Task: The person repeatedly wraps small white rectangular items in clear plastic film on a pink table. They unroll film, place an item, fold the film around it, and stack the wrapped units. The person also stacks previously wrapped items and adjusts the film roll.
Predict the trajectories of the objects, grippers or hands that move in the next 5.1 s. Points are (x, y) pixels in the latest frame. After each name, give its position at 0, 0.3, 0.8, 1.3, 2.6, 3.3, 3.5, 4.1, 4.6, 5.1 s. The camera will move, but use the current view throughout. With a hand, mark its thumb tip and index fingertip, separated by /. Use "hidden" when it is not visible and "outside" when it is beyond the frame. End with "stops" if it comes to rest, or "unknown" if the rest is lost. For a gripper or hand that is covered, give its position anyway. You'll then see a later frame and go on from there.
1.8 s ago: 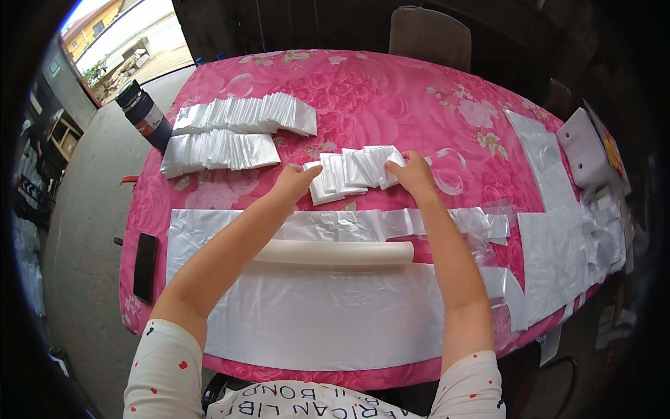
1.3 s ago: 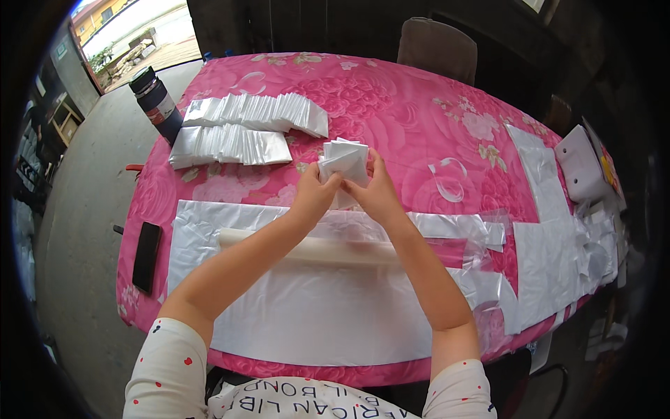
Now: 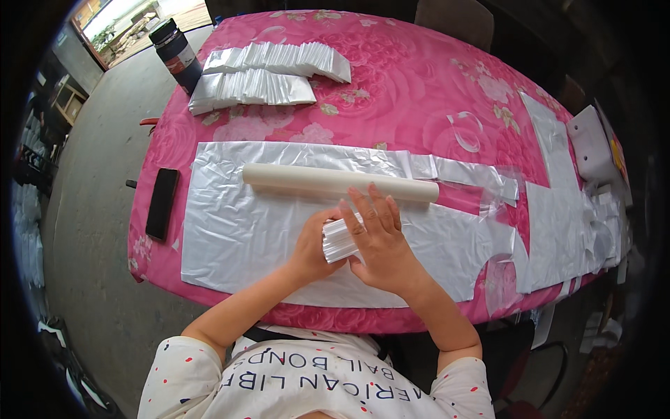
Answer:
white plastic tube: (340, 182) (340, 182) (340, 182) (340, 182) (340, 182) (340, 182) (343, 188) (337, 232) (334, 239) (375, 167)
small bunch of folded white bags: (340, 240) (341, 243) (334, 218) (313, 81) stops
left hand: (347, 249)/(337, 212) (345, 252)/(335, 212) (324, 234)/(320, 211) (321, 95)/(307, 93) (302, 113)/(299, 73) (256, 175)/(243, 135) (277, 226)/(262, 186) (323, 281)/(313, 241) (331, 282)/(318, 239) (315, 277)/(304, 237)
right hand: (354, 252)/(344, 201) (355, 243)/(342, 222) (338, 233)/(336, 205) (321, 127)/(325, 87) (311, 112)/(329, 82) (346, 176)/(349, 141) (375, 213)/(376, 177) (342, 276)/(361, 240) (330, 284)/(352, 251) (375, 192)/(390, 151)

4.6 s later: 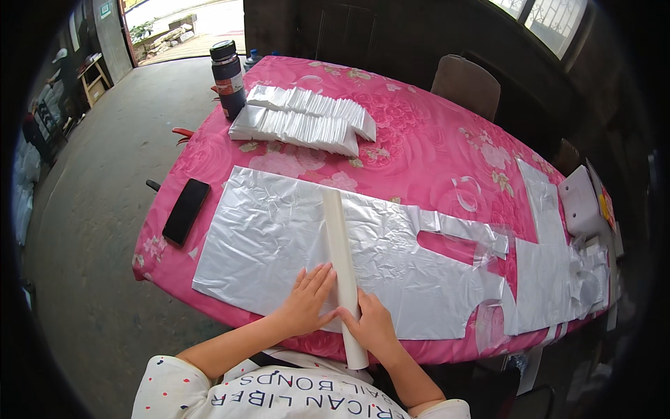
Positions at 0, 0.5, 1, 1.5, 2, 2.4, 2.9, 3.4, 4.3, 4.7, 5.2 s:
white plastic tube: (344, 274) (388, 216) (365, 166) (369, 168) (386, 169) (301, 227) (278, 176) (290, 160) (292, 147) (297, 141) (300, 138)
long row of folded white bags: (295, 129) (295, 129) (295, 129) (295, 129) (295, 129) (295, 129) (295, 129) (295, 129) (297, 126) (305, 122) (307, 120)
left hand: (338, 312)/(332, 272) (324, 305)/(321, 268) (319, 307)/(315, 272) (319, 307)/(314, 272) (318, 303)/(313, 269) (284, 274)/(278, 238) (243, 180)/(253, 159) (229, 162)/(234, 143) (231, 143)/(233, 126) (236, 138)/(239, 121) (239, 134)/(242, 118)
right hand: (338, 313)/(359, 287) (387, 236)/(402, 204) (362, 175)/(378, 155) (365, 177)/(383, 156) (385, 186)/(393, 163) (339, 240)/(325, 207) (316, 195)/(313, 170) (355, 185)/(357, 162) (355, 177)/(361, 159) (358, 169)/(365, 153) (362, 164)/(367, 148)

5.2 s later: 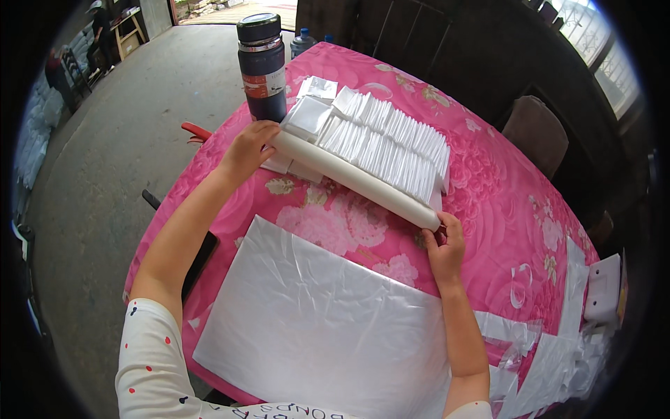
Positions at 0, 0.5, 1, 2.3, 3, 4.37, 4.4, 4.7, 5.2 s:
white plastic tube: (356, 180) (357, 179) (325, 220) (327, 256) stops
left hand: (271, 151)/(278, 130) (272, 150)/(281, 129) (233, 193)/(240, 170) (259, 160)/(266, 166) (278, 140)/(283, 141) (312, 193)/(319, 179) (313, 191)/(320, 177) (313, 184)/(318, 172) (312, 189)/(309, 177)
right hand: (425, 232)/(439, 214) (426, 231)/(439, 211) (407, 266)/(419, 243) (421, 307)/(430, 283) (414, 307)/(427, 283) (410, 302)/(420, 278) (410, 302)/(420, 279) stops

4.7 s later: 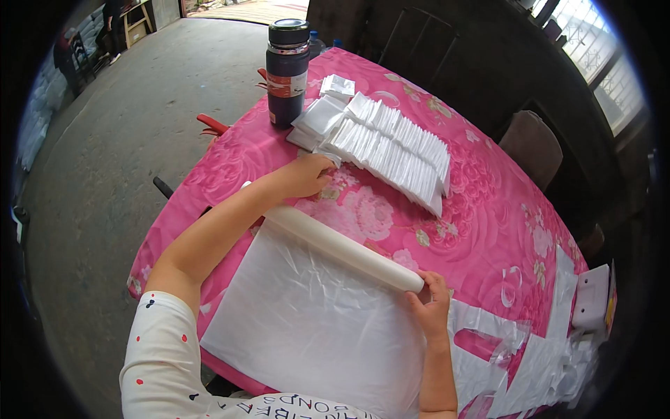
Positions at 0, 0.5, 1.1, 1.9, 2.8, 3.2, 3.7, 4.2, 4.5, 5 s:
white plastic tube: (334, 244) (335, 244) (336, 244) (336, 244) (329, 241) (337, 222) (362, 200) (362, 188) (367, 223) (365, 338)
folded white plastic bag: (329, 158) (331, 165) (333, 166) (337, 163) (317, 139) (308, 136) stops
left hand: (328, 180)/(332, 169) (326, 184)/(324, 174) (319, 168)/(320, 167) (321, 168)/(322, 167) (319, 126)/(326, 116) (264, 163)/(273, 143) (283, 164)/(298, 147) (290, 147)/(301, 131) (283, 184)/(297, 165) (291, 297)/(306, 282)
right hand: (407, 295)/(419, 272) (406, 296)/(419, 273) (405, 296)/(419, 273) (405, 296)/(419, 273) (403, 297)/(416, 274) (407, 274)/(419, 254) (420, 254)/(431, 234) (418, 245)/(430, 225) (431, 287)/(446, 269) (417, 376)/(432, 360)

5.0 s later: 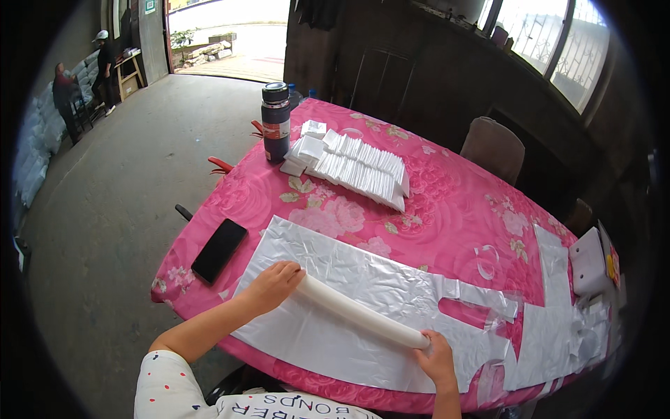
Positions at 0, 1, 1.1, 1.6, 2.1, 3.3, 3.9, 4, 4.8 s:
white plastic tube: (357, 313) (356, 309) (356, 309) (356, 309) (356, 309) (402, 344) stops
left hand: (292, 286)/(302, 271) (313, 342)/(316, 320) (314, 342)/(317, 320) (309, 343)/(313, 321) (309, 343)/(314, 322) (387, 382)/(404, 348) (335, 333)/(340, 301) (325, 326)/(329, 295) (322, 321)/(326, 288)

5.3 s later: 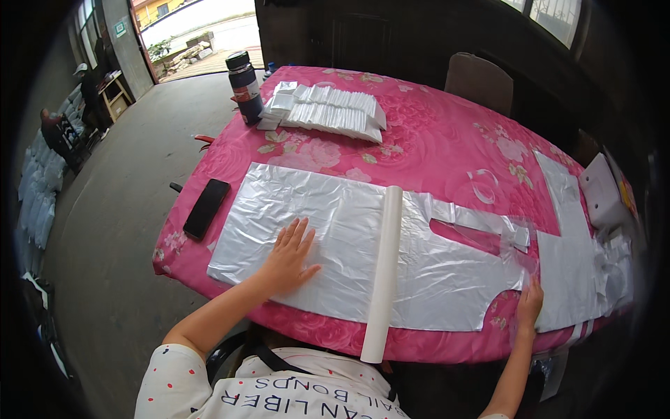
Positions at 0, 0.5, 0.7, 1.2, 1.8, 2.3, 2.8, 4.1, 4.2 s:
white plastic tube: (385, 274) (403, 277) (403, 279) (403, 280) (401, 280) (401, 280) (411, 284) (408, 289) (408, 289)
translucent plastic bag with handles: (351, 249) (370, 253) (370, 254) (352, 261) (347, 258) (341, 257) (344, 255) (356, 248) (359, 247)
left hand: (319, 269)/(315, 231) (400, 334)/(411, 297) (405, 336)/(417, 301) (324, 272)/(325, 274) (295, 264)/(297, 262) (293, 256)/(295, 257) (279, 222)/(285, 207) (392, 293)/(399, 261) (394, 293)/(400, 261)
right hand: (526, 287)/(531, 276) (529, 300)/(530, 298) (516, 298)/(521, 299) (372, 352)/(393, 330) (440, 305)/(439, 307) (423, 345)/(435, 341) (387, 363)/(395, 365) (510, 201)/(504, 193) (539, 200)/(534, 188)

